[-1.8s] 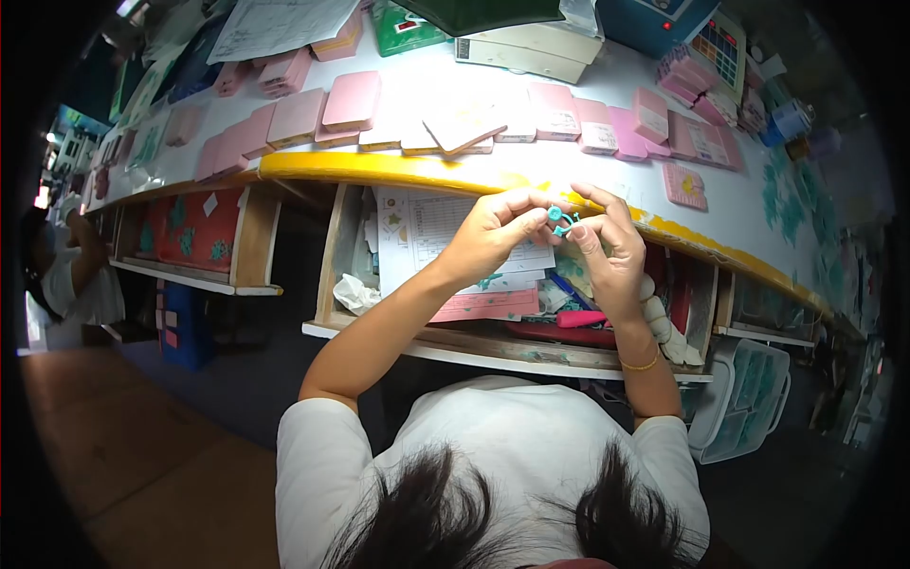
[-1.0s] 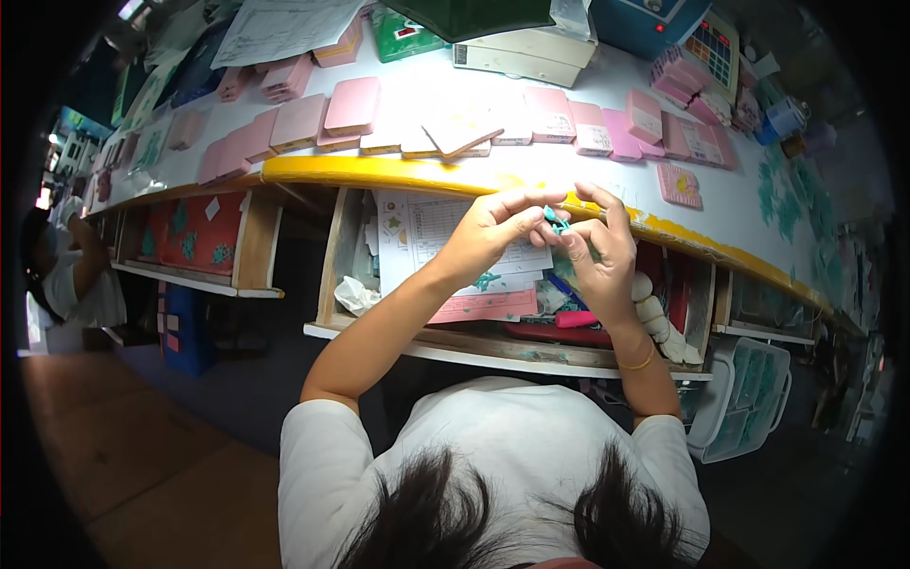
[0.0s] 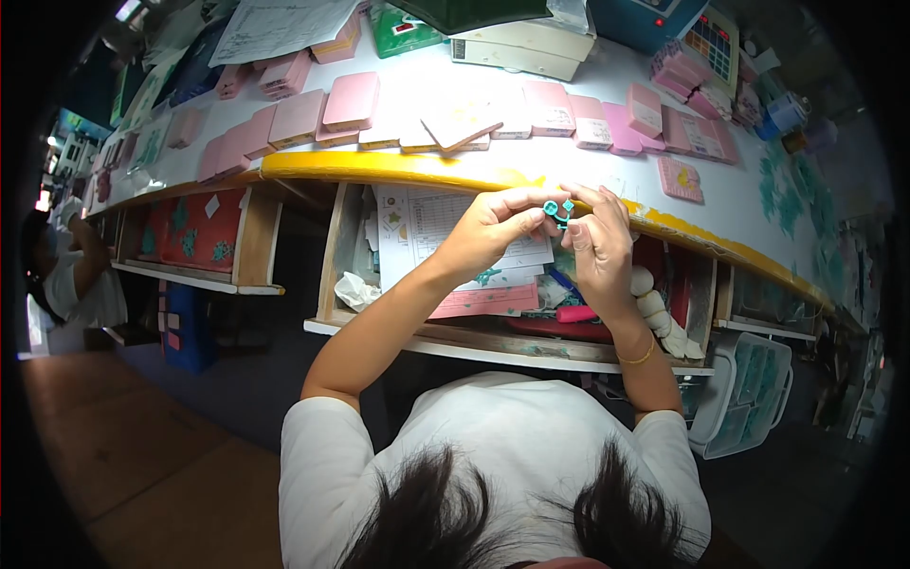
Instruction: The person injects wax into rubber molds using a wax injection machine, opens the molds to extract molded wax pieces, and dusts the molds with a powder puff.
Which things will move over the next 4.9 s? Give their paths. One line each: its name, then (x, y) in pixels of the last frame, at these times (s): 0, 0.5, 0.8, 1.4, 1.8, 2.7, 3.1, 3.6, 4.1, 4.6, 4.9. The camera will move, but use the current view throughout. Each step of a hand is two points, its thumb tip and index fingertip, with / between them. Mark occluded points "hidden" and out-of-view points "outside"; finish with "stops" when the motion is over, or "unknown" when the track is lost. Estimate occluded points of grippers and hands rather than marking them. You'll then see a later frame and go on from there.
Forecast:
green wax ring piece: (559, 215) (599, 249) (764, 299) hidden hidden hidden hidden hidden hidden hidden hidden
pink rubber mold: (680, 179) (680, 179) (680, 179) (648, 192) (609, 176) (630, 180) (632, 189) (609, 226) (609, 148) outside outside
pink rubber mold half: (461, 124) (461, 124) (471, 118) (564, 171) (607, 156) hidden hidden hidden hidden hidden hidden
pink rubber mold: hidden outside outside outside outside (530, 68) (522, 108) stops
clear plastic mold tray: hidden outside outside outside outside (563, 109) (580, 252) (565, 235) (604, 225) (560, 39) (552, 31)
left hand: (544, 213)/(566, 195) (530, 208)/(550, 194) (494, 144)/(502, 106) (563, 199)/(574, 147) (607, 180)/(614, 139) (484, 119)/(513, 154) (538, 289)/(547, 304) (536, 287)/(570, 268) (542, 250)/(566, 262) (451, 47)/(485, 64) (434, 28)/(477, 49)
right hand: (572, 224)/(576, 240) (623, 267)/(616, 281) (756, 308)/(753, 310) (645, 224)/(663, 182) (619, 195)/(647, 158) (627, 211)/(654, 176) (650, 189)/(647, 171) (593, 263)/(635, 234) (646, 192)/(647, 148) (631, 191)/(638, 170) (632, 192)/(635, 175)

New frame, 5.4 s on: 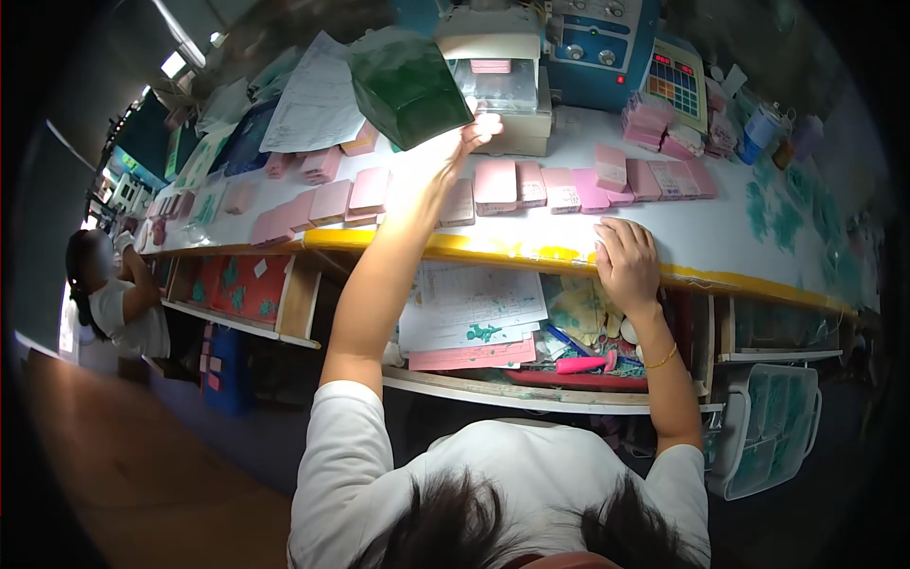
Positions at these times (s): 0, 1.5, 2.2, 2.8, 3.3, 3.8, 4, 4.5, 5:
green wax ring piece: hidden hidden hidden hidden hidden hidden hidden (581, 247) (533, 252)
pink rubber mold: (495, 184) (481, 193) (270, 208) stops
pink rubber mold: (701, 179) (701, 179) (701, 179) (731, 193) (602, 238) (578, 245) (575, 245) (580, 246) (526, 246)
left hand: (469, 104)/(478, 104) (490, 185)/(491, 163) (275, 199)/(274, 197) (475, 224)/(466, 181) (532, 227)/(541, 195) (528, 277)/(548, 259) (550, 287)/(573, 256) (556, 299)/(563, 280) (541, 273)/(551, 272)
right hand: (602, 244)/(603, 228) (606, 245)/(601, 230) (606, 233)/(610, 219) (727, 202)/(741, 197) (615, 209)/(620, 222) (578, 255)/(586, 246) (582, 234)/(587, 229) (627, 221)/(644, 184) (554, 273)/(553, 256)

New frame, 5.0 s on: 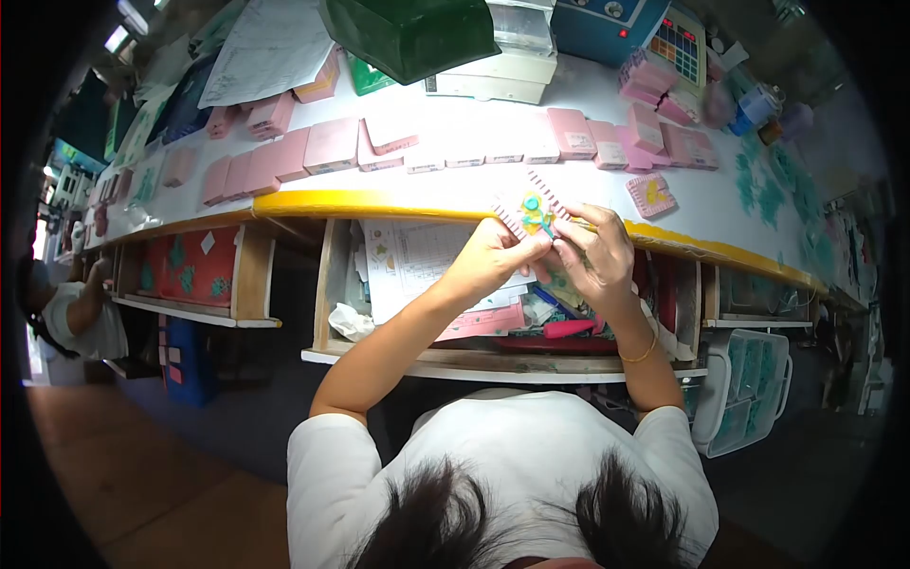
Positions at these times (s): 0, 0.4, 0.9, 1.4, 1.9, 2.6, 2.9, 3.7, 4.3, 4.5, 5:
green wax ring piece: (537, 215) (533, 218) (532, 216) (515, 245) (509, 265) (526, 294) (547, 258) (537, 238) (539, 238) (538, 241) (533, 244)
pink rubber mold: (529, 208) (524, 214) (522, 213) (508, 244) (509, 259) (518, 267) (520, 179) (513, 183) stops
left hand: (549, 240)/(556, 238) (549, 252)/(555, 219) (541, 249)/(553, 198) (497, 195)/(547, 212) (491, 192)/(536, 226) (510, 201)/(542, 228) (531, 160)/(536, 150) (522, 242)/(527, 228) (521, 243)/(515, 233) (520, 245)/(519, 244) (531, 247)/(537, 237)
right hand: (562, 240)/(564, 222) (563, 238)/(564, 224) (561, 236)/(561, 221) (554, 250)/(549, 238) (529, 272)/(531, 270) (538, 297)/(545, 294) (559, 266)/(568, 265) (553, 252)/(561, 245) (554, 252)/(562, 244) (554, 253)/(560, 247) (551, 256)/(555, 247)

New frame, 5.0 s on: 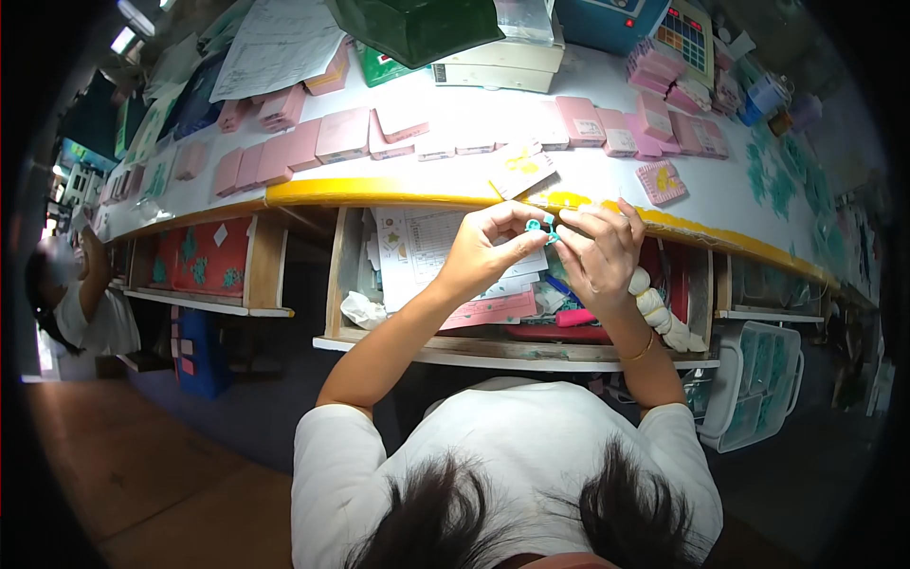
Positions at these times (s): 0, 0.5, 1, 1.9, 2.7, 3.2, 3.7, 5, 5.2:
green wax ring piece: (543, 229) (540, 227) (542, 230) (608, 227) hidden hidden hidden hidden hidden
pink rubber mold: (522, 171) (522, 171) (522, 171) (526, 177) (519, 193) (558, 261) (558, 250) (564, 170) (564, 170)
pink rubber mold half: (661, 182) (661, 182) (661, 182) (661, 182) (661, 182) (661, 182) (661, 182) (631, 246) (621, 243)
white cloth powder puff: (655, 310) (655, 310) (655, 310) (655, 310) (651, 305) (728, 302) (588, 288) (798, 356) (642, 296)
left hand: (541, 231)/(547, 222) (541, 233)/(551, 219) (541, 238)/(552, 209) (523, 209)/(541, 172) (494, 169)/(546, 164) (558, 207)/(592, 251) (565, 230)/(572, 243) (644, 206)/(656, 217) (627, 235)/(635, 248)
right hand: (561, 240)/(565, 232) (560, 241)/(560, 229) (563, 238)/(566, 230) (627, 243)/(639, 240) (667, 305)/(676, 293) (694, 330)/(707, 276) (587, 318)/(605, 291) (743, 384)/(777, 326) (661, 356)/(682, 308)

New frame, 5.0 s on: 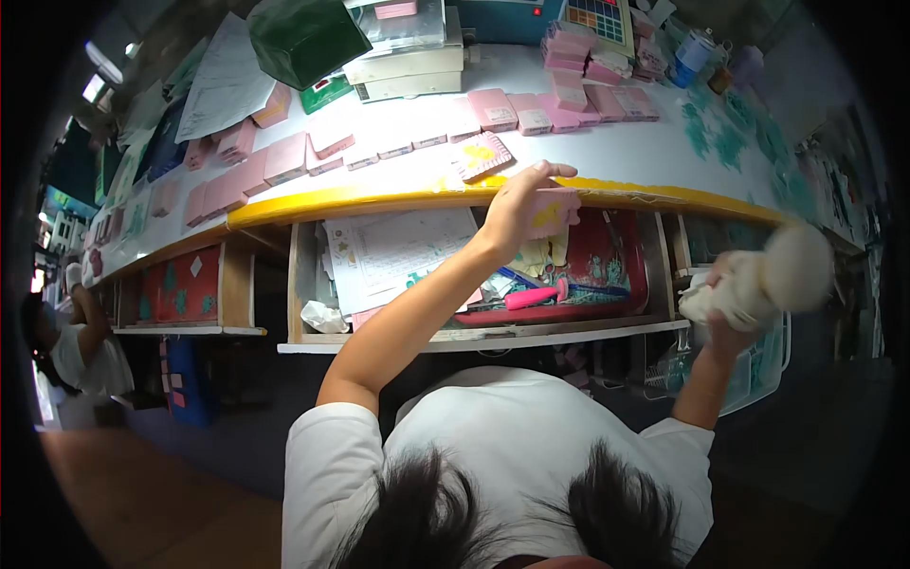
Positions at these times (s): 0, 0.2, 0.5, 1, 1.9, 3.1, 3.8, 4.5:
pink rubber mold: (395, 10) (395, 10) (395, 10) (395, 10) (395, 10) (391, 51) (426, 120) (426, 120)
pink rubber mold: (482, 156) (482, 156) (482, 156) (482, 156) (468, 166) (549, 154) (483, 194) (472, 132)
pink rubber mold half: (550, 212) (542, 212) (536, 242) (408, 154) (461, 153) hidden hidden hidden
clear plastic mold tray: (402, 28) (402, 28) (402, 28) (402, 28) (402, 28) (405, 87) (452, 223) (459, 190)
white cloth powder puff: (756, 283) (569, 255) (732, 323) (586, 257) (575, 254) stops
left hand: (549, 168)/(569, 179) (542, 201)/(555, 213) (528, 198)/(552, 212) (439, 157)/(436, 131) (453, 183)/(441, 162) (364, 124)/(398, 142) (455, 292)/(478, 268) (425, 238)/(459, 234)
right hand: (697, 325)/(725, 259) (604, 315)/(615, 262) (609, 296)/(631, 263) (583, 255)/(586, 228) (536, 154)/(538, 131) (577, 163)/(566, 147) (497, 219)/(502, 182) (534, 162)/(536, 126)

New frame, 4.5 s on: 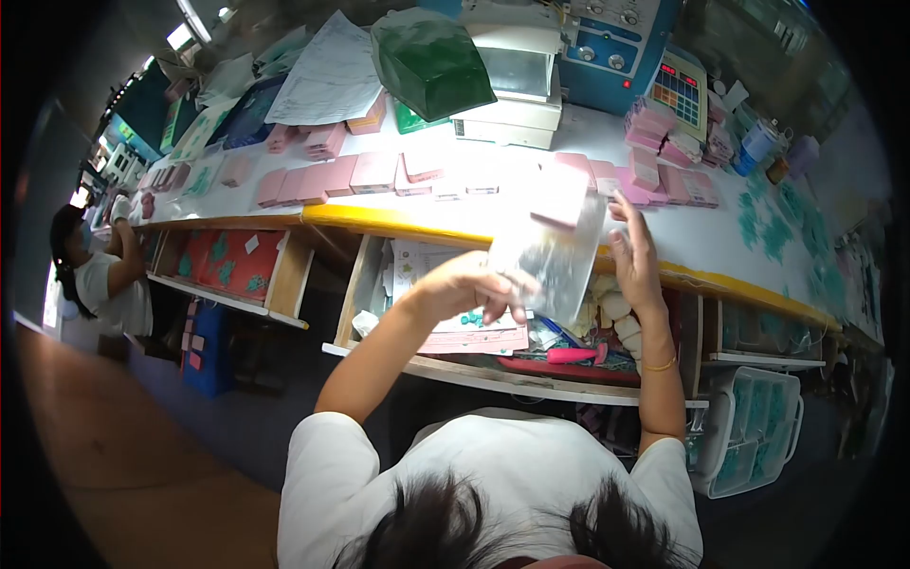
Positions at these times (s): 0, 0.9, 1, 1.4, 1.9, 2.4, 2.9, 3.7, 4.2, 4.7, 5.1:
pink rubber mold: (528, 177) (528, 177) (528, 177) (528, 177) (528, 177) (531, 190) (368, 129) hidden hidden hidden hidden
pink rubber mold: (560, 195) (508, 59) (509, 59) hidden hidden hidden hidden hidden hidden hidden hidden
clear plastic mold tray: (547, 249) (510, 78) stops
white cloth powder puff: (623, 321) (623, 321) (623, 321) (623, 321) (623, 321) (623, 321) (623, 321) (726, 276) (738, 193) (749, 281) (645, 346)
left hand: (504, 283)/(531, 285) (489, 94)/(496, 94) (490, 93)/(498, 90) (506, 96)/(521, 116) (537, 160)/(517, 101) (546, 219)/(541, 160) (350, 140)/(347, 122) (361, 172)/(344, 140) (453, 198)/(450, 159) (452, 198)/(448, 160) (525, 231)/(534, 194)
right hand: (608, 234)/(615, 200) (611, 237)/(610, 217) stops

